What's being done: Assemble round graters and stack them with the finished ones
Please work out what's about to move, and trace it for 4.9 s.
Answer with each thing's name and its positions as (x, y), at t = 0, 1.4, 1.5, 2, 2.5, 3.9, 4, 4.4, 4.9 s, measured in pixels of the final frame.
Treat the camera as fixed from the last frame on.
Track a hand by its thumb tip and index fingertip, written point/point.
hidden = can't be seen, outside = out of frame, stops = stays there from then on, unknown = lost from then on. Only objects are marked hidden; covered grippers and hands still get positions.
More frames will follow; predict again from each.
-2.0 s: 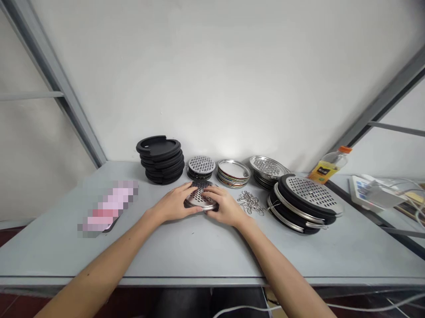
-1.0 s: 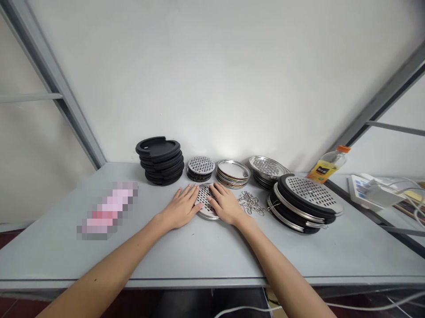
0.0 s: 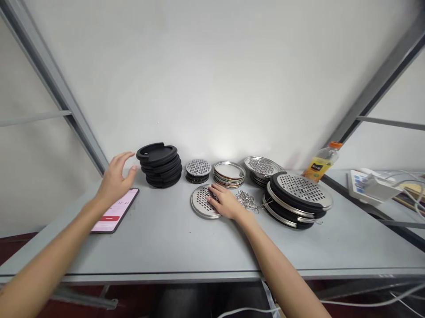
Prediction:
round perforated metal grater disc: (208, 201) (210, 201) (210, 201) (210, 201) (214, 200) (213, 194) (214, 194) (202, 198) (201, 200)
round black plastic base: (157, 153) (143, 150) (136, 148) (172, 212) (178, 200) (180, 202) stops
left hand: (138, 167)/(137, 155) (132, 161)/(133, 155) (126, 160)/(127, 153) (154, 222)/(166, 220) (169, 204)/(175, 196) (185, 195)/(188, 190) (185, 195)/(189, 191) (184, 188)/(191, 186) (183, 213)/(187, 188)
right hand: (208, 198)/(207, 190) (208, 198)/(207, 189) (208, 199)/(207, 189) (210, 199)/(211, 188) (214, 195)/(214, 186) (207, 208)/(202, 192) (207, 205)/(202, 192) (198, 216)/(190, 205) (204, 201)/(203, 192)

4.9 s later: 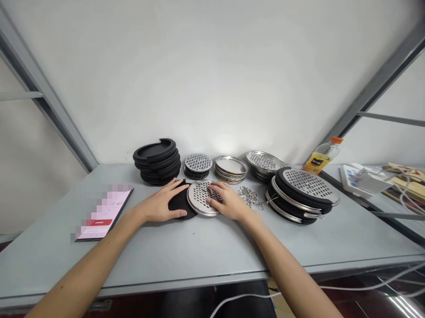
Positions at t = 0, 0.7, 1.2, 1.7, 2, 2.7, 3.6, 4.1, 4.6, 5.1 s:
round black plastic base: (182, 201) (191, 202) (189, 201) (190, 200) (191, 200) (193, 200) (197, 199) stops
left hand: (185, 212)/(189, 185) (191, 221)/(195, 190) (188, 218)/(191, 189) (187, 217)/(190, 187) (184, 219)/(188, 187) (188, 222)/(191, 185) (187, 214)/(189, 185) (188, 214)/(188, 185) (186, 217)/(188, 183) (187, 220)/(189, 183)
right hand: (208, 199)/(205, 190) (205, 202)/(201, 189) (207, 198)/(204, 187) (210, 200)/(207, 185) (212, 218)/(210, 185) (207, 220)/(207, 186) (210, 218)/(209, 184) (208, 219)/(207, 184) (211, 217)/(210, 181) (212, 218)/(208, 182)

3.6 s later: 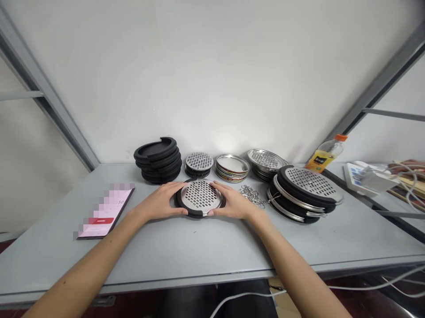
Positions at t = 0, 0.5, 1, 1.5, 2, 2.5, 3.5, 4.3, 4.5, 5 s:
round black plastic base: (198, 198) (198, 199) (199, 199) (198, 199) (198, 198) (195, 194) (201, 190) (197, 194) stops
left hand: (188, 213)/(190, 184) (189, 213)/(189, 183) (188, 216)/(189, 181) (188, 218)/(190, 182) (189, 219)/(191, 185) (188, 211)/(190, 185) (192, 203)/(195, 183) (191, 212)/(196, 188) stops
right hand: (211, 217)/(210, 182) (209, 218)/(208, 183) (212, 216)/(211, 179) (213, 216)/(209, 181) (209, 216)/(209, 178) (213, 199)/(209, 180) (213, 193)/(212, 184) (211, 203)/(203, 188) (206, 214)/(201, 188) (204, 217)/(201, 187)

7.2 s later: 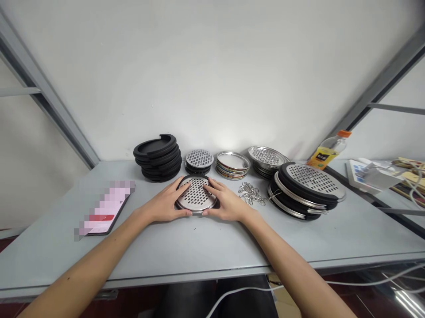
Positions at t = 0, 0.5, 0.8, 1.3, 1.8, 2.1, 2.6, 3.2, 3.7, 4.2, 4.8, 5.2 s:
round perforated metal grater disc: (197, 194) (196, 194) (195, 191) (194, 186) (197, 168) hidden hidden hidden hidden hidden hidden hidden
round black plastic base: (197, 194) (196, 194) (195, 193) (194, 191) (196, 183) (193, 199) (195, 204) (193, 207) (194, 206) (193, 203) (198, 201) (198, 201)
left hand: (190, 214)/(191, 182) (189, 218)/(189, 178) (189, 212)/(188, 178) (187, 199)/(187, 174) (185, 184)/(184, 180) (182, 179)/(185, 181) (184, 184)/(184, 179) (191, 204)/(195, 187) (191, 196)/(193, 186) (191, 192)/(190, 185) (197, 215)/(196, 187) (196, 216)/(196, 188)
right hand: (204, 217)/(203, 185) (202, 217)/(201, 186) (203, 213)/(202, 184) (213, 193)/(205, 181) (215, 181)/(214, 184) (215, 181)/(211, 182) (211, 187)/(208, 183) (208, 192)/(207, 183) (199, 224)/(199, 185) (195, 231)/(198, 183) (210, 193)/(210, 181) (213, 185)/(218, 184)

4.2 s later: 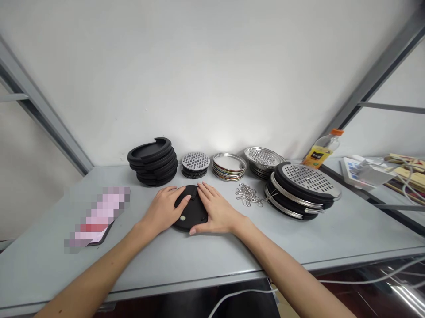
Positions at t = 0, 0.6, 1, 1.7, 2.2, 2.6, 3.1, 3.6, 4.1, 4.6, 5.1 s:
round black plastic base: (190, 208) (195, 205) (195, 205) (194, 205) (194, 205) (195, 207) (196, 208) stops
small metal wire clip: hidden hidden hidden (219, 188) (217, 193) (217, 192) (216, 189) (213, 183) (210, 180) (212, 177) (213, 176)
left hand: (188, 197)/(186, 189) (194, 220)/(193, 191) (193, 221)/(193, 192) (187, 215)/(189, 191) (187, 211)/(189, 193) (188, 215)/(190, 195) (189, 217)/(191, 196) (192, 209)/(193, 195) stops
right hand: (192, 237)/(195, 187) (207, 197)/(206, 184) (210, 189)/(215, 187) (221, 186)/(219, 182) (221, 194)/(221, 195) (218, 194)/(218, 195) (220, 190)/(218, 190) (216, 181)/(214, 181) (215, 177)/(214, 176) stops

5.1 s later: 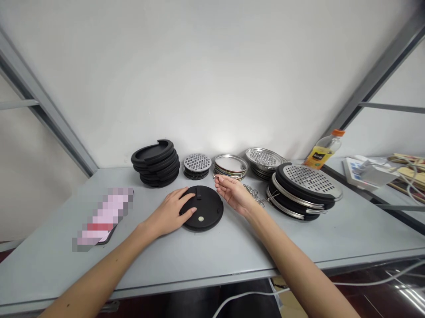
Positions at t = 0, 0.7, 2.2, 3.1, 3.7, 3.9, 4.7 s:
small metal wire clip: (215, 177) (217, 176) (202, 180) (200, 186) stops
left hand: (193, 208)/(195, 195) (193, 208)/(195, 195) (192, 204)/(191, 187) (207, 195)/(203, 187) (202, 191)/(200, 183) stops
right hand: (218, 177)/(216, 176) (219, 179)/(217, 174) (204, 181)/(200, 178) (206, 186)/(201, 187) (205, 185)/(199, 184) stops

